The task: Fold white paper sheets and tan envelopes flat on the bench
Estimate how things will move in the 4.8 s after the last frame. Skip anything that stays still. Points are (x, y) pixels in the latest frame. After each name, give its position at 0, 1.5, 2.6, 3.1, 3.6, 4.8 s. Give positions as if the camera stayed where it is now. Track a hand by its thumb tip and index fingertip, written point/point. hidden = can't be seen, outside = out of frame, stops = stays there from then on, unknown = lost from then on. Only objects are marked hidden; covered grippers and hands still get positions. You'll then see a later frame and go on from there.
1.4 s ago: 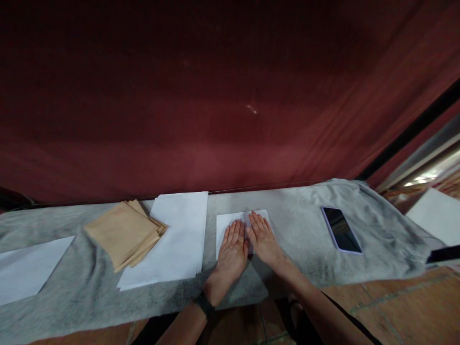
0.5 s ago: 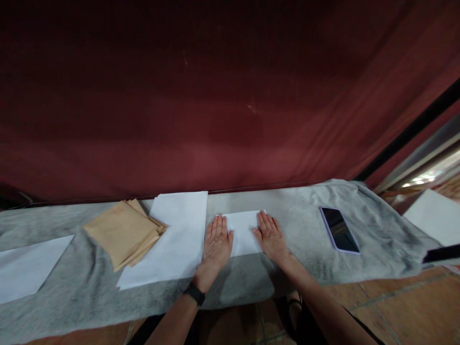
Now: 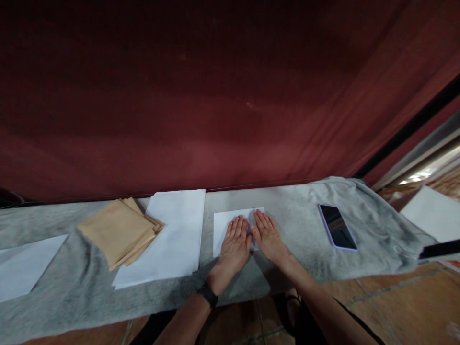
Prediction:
folded white paper sheet: (241, 231) (241, 231) (243, 230) (285, 194) (253, 218) (245, 233)
left hand: (247, 236)/(246, 220) (226, 231)/(220, 217) (228, 231)/(220, 217) (238, 223)/(236, 209) (241, 226)/(244, 223) (230, 233)/(231, 214)
right hand: (253, 229)/(254, 215) (265, 227)/(270, 213) (265, 225)/(269, 231) (305, 198)/(305, 199) (241, 238)/(237, 239) (243, 236)/(242, 222)

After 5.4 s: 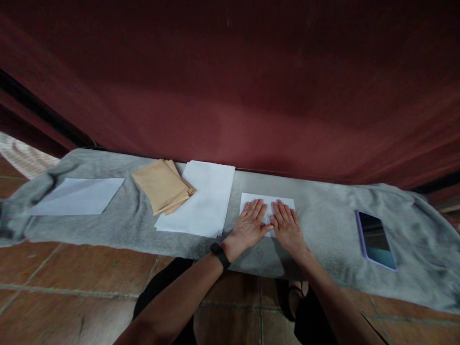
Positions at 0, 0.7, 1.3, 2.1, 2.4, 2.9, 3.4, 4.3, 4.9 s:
left hand: (271, 228)/(266, 207) (269, 228)/(264, 208) (268, 226)/(267, 209) (257, 212)/(252, 195) (255, 210)/(247, 195) (267, 225)/(263, 207) (267, 228)/(265, 210) (256, 217)/(250, 200) (252, 201)/(256, 190)
right hand: (273, 220)/(273, 204) (291, 220)/(294, 206) (269, 219)/(268, 204) (275, 213)/(278, 200) (280, 214)/(287, 202) (295, 211)/(295, 207) (296, 216)/(295, 210) (275, 216)/(280, 203) (287, 206)/(282, 195)

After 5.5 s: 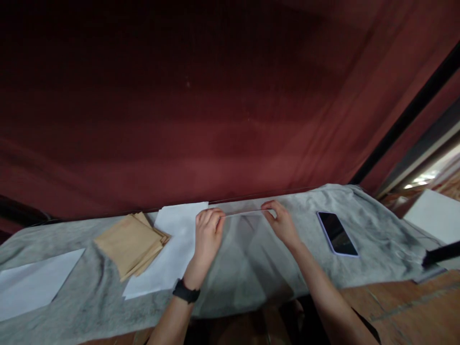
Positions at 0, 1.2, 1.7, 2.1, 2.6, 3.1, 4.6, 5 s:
folded white paper sheet: (243, 213) (239, 244) stops
left hand: (222, 219)/(225, 219) (242, 244)/(241, 231) (221, 231)/(222, 223) (220, 230)/(220, 226) (249, 242)/(241, 228) (240, 244)/(230, 229) (236, 243)/(234, 228) (233, 240)/(224, 227)
right hand: (267, 211)/(262, 211) (234, 256)/(228, 242) (241, 244)/(237, 232) (243, 245)/(238, 233) (248, 246)/(239, 231) (254, 239)/(254, 225) (245, 241)/(245, 227) (258, 236)/(261, 223)

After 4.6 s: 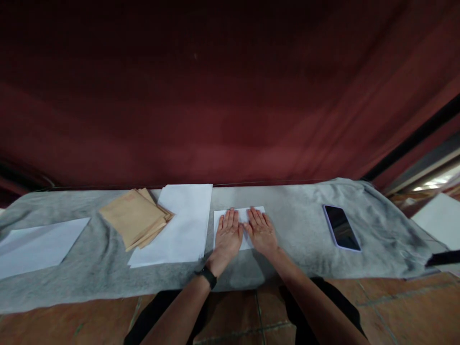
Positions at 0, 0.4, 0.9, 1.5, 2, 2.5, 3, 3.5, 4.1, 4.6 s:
left hand: (238, 226)/(237, 212) (235, 223)/(227, 210) (249, 233)/(246, 215) (248, 249)/(249, 231) (242, 248)/(250, 238) (238, 233)/(241, 217) (236, 230)/(239, 215) (238, 229)/(239, 213) (242, 226)/(243, 209) (235, 225)/(235, 211)
right hand: (247, 225)/(248, 211) (261, 222)/(264, 209) (254, 224)/(253, 211) (254, 222)/(254, 209) (259, 218)/(261, 206) (243, 227)/(242, 214) (249, 227)/(248, 213) (252, 226)/(253, 212) stops

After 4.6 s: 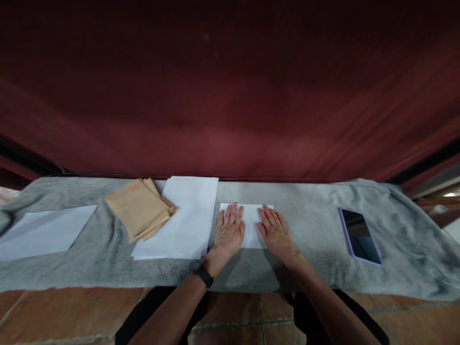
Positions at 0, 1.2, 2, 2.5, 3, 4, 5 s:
left hand: (241, 224)/(241, 208) (240, 221)/(238, 207) (245, 225)/(243, 209) (246, 226)/(242, 211) (243, 230)/(248, 212) (237, 228)/(230, 213) (246, 223)/(247, 209)
right hand: (260, 225)/(260, 210) (265, 222)/(267, 209) (256, 226)/(256, 211) (263, 225)/(266, 209) (253, 235)/(250, 217) (265, 232)/(268, 215) (251, 221)/(249, 209)

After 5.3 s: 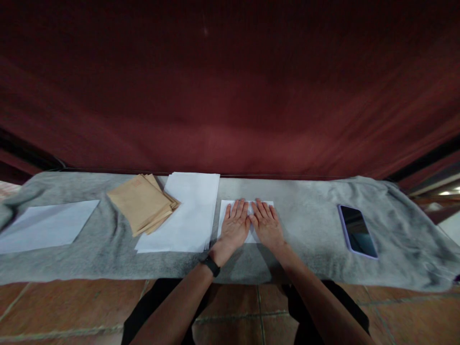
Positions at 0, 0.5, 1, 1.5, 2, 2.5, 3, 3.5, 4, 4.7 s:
left hand: (247, 218)/(247, 205) (244, 222)/(236, 206) (249, 229)/(244, 212) (272, 274)/(265, 238) (275, 285)/(270, 246) (277, 294)/(274, 252) (255, 246)/(257, 232) (245, 225)/(237, 209) (242, 222)/(232, 207) (239, 213)/(232, 200)
right hand: (253, 218)/(252, 205) (259, 219)/(262, 204) (272, 220)/(274, 204) (261, 232)/(254, 217) (251, 240)/(242, 228) (251, 227)/(244, 217) (253, 227)/(246, 213) (257, 224)/(255, 210) (276, 217)/(276, 213) (271, 212)/(265, 214)

